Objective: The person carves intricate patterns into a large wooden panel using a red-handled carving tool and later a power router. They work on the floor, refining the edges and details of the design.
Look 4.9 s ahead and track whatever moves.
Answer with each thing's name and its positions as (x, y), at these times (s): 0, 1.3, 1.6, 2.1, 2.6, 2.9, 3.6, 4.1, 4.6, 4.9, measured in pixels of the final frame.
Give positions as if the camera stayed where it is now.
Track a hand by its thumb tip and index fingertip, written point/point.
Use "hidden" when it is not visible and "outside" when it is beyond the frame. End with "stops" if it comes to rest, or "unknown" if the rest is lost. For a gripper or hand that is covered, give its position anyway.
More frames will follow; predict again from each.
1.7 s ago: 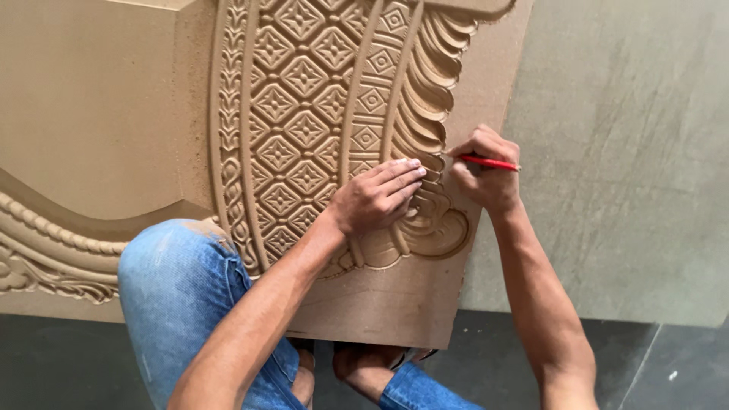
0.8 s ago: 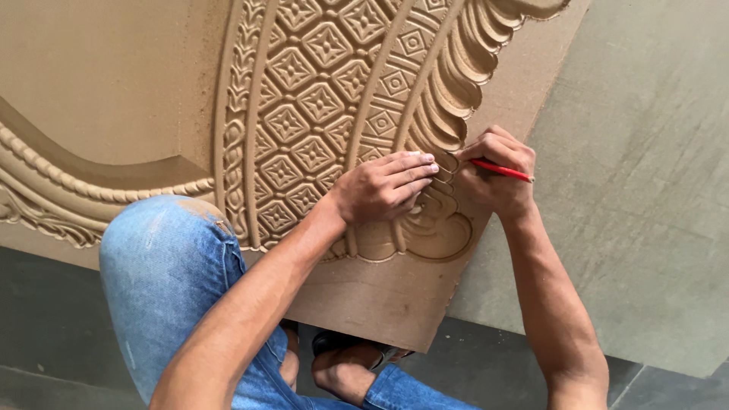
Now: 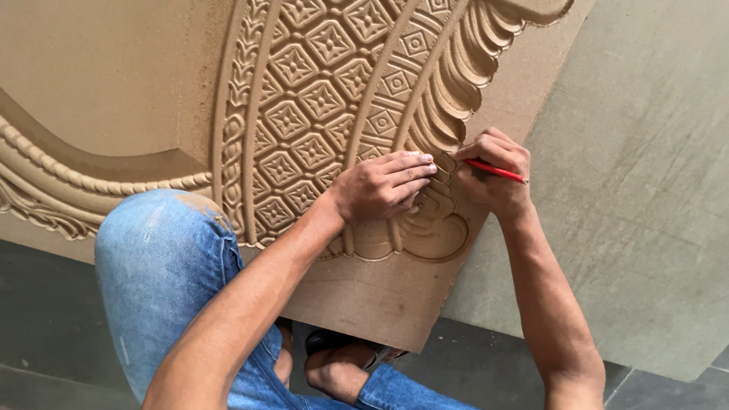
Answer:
red pencil-like tool: (492, 170) (490, 169) (496, 169) (493, 169) (494, 167) (512, 164) (473, 177) (498, 190) (421, 220) (421, 205)
left hand: (412, 194)/(426, 178) (409, 195)/(423, 179) (413, 194)/(425, 179) (412, 193)/(424, 179) (411, 192)/(424, 178) (414, 188)/(431, 168) (420, 128)/(454, 84) (403, 135)/(436, 100) (418, 138)/(462, 115) (408, 126)/(442, 124)
right hand: (465, 162)/(460, 155) (463, 161)/(459, 156) (466, 161)/(462, 156) (465, 160)/(459, 154) (469, 160)/(464, 153) (491, 149)/(491, 145) (470, 167)/(488, 147) (500, 172)/(505, 163) (435, 195)/(434, 197) (435, 186)/(439, 191)

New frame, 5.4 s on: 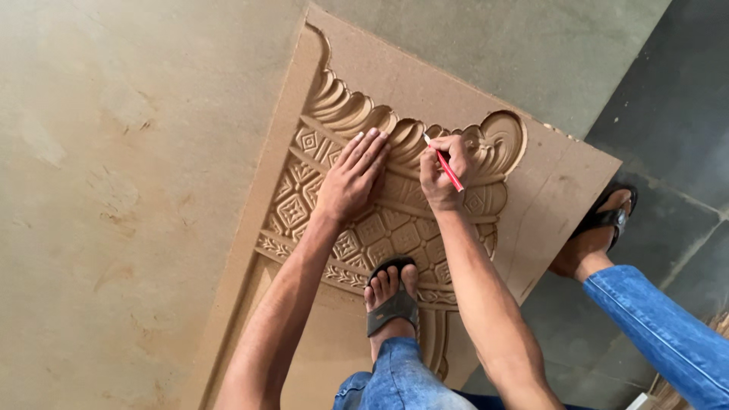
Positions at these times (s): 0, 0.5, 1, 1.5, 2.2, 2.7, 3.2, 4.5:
red pencil-like tool: (445, 166) (446, 163) (448, 162) (445, 155) (449, 151) (458, 134) (458, 133) (451, 109)
left hand: (378, 169)/(387, 142) (376, 169)/(386, 142) (377, 166)/(385, 140) (375, 163)/(382, 136) (376, 165)/(383, 135) (384, 174)/(400, 147) (402, 181)/(417, 156) (402, 179)/(418, 153)
right hand: (433, 146)/(436, 143) (434, 147)/(436, 147) (433, 144)/(436, 142) (428, 137)/(433, 136) (429, 132)/(434, 131) (436, 123)/(439, 119) (434, 122)/(437, 118) (431, 113)/(426, 109)

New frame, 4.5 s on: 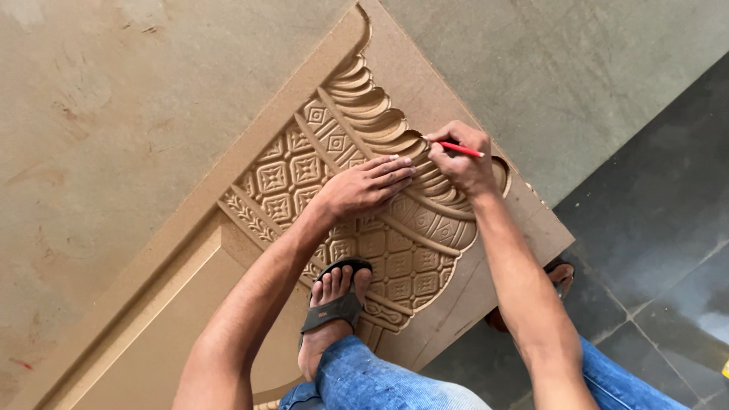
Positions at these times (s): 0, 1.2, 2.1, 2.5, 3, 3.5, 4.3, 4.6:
red pencil-like tool: (456, 147) (457, 135) (499, 175) (497, 172) (506, 172) (495, 167) (461, 171) (464, 167)
left hand: (387, 195)/(411, 176) (392, 193)/(414, 174) (406, 144)/(410, 125) (415, 127)/(408, 119) (413, 128)/(406, 121) (406, 139)/(414, 119) (410, 157)/(414, 133) (414, 151)/(420, 131)
right hand: (436, 144)/(434, 139) (436, 134)/(436, 132) (496, 146)/(494, 143) (505, 145)/(500, 139) (511, 144)/(508, 140) (492, 136)/(490, 127) (456, 157)/(456, 144) (458, 149)/(456, 139)

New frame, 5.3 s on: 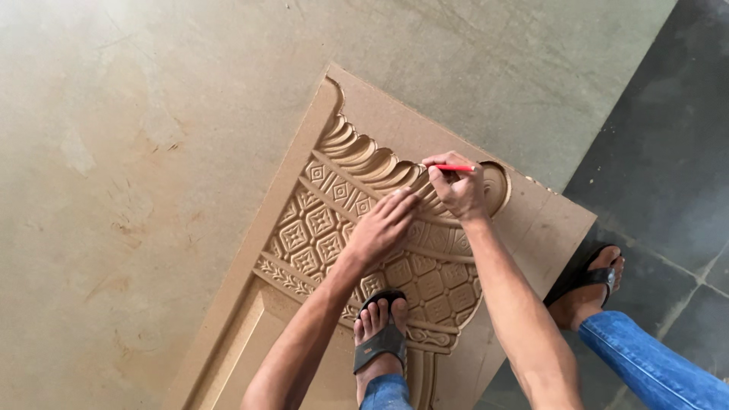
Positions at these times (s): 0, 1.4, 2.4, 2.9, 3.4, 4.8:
red pencil-like tool: (450, 167) (450, 158) (440, 165) (458, 193) (459, 187) (472, 186)
left hand: (409, 223)/(417, 201) (424, 225)/(435, 199) (422, 227)/(433, 203) (408, 207)/(419, 178) (406, 183)/(421, 155) (409, 179)/(417, 152)
right hand: (434, 166)/(428, 161) (430, 159)/(425, 156) (422, 166)/(418, 159) (471, 154)/(474, 145) (452, 166)/(463, 144) (461, 165)/(471, 134)

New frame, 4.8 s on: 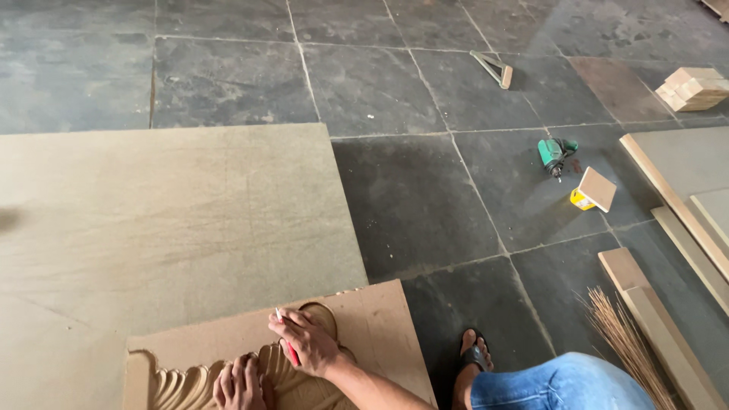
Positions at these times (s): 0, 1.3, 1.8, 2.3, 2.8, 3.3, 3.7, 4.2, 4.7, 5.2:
left hand: (264, 368)/(253, 344) (259, 371)/(252, 345) (262, 370)/(253, 347) (261, 352)/(244, 338) (250, 354)/(234, 335) (246, 379)/(234, 367) (252, 383)/(241, 369) (254, 360)/(243, 347) (245, 353)/(236, 353) (241, 349)/(230, 346)
right hand: (270, 335)/(257, 313) (268, 338)/(255, 319) (265, 337)/(251, 318) (266, 342)/(250, 319) (265, 342)/(252, 320) (267, 335)/(253, 317) (271, 345)/(257, 327) (274, 332)/(259, 315) (272, 345)/(260, 327) (270, 343)/(257, 323)

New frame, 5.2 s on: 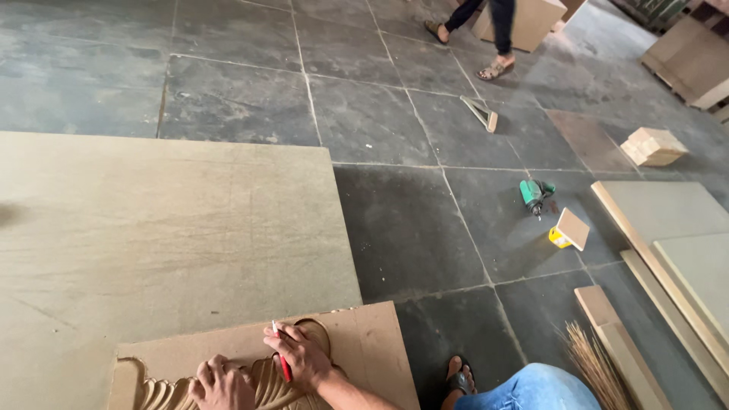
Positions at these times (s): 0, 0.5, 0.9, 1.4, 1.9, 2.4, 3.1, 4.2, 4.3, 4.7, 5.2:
red pencil-like tool: (282, 356) (282, 357) (281, 357) (282, 356) (282, 358) (278, 352) (244, 366) (253, 365) (250, 368) (258, 361) (254, 357)
left hand: (232, 361)/(221, 357) (239, 377)/(227, 368) (238, 376)/(226, 370) (248, 380)/(241, 382) outside outside/(244, 390) outside/(244, 396) stops
right hand: (267, 352)/(258, 331) (265, 350)/(254, 329) (262, 349)/(249, 327) (266, 348)/(255, 328) (269, 347)/(256, 322) (262, 356)/(256, 354) (236, 377)/(234, 374) (246, 367)/(247, 370) (243, 373)/(240, 374) (248, 370)/(248, 371) (246, 369)/(239, 373)

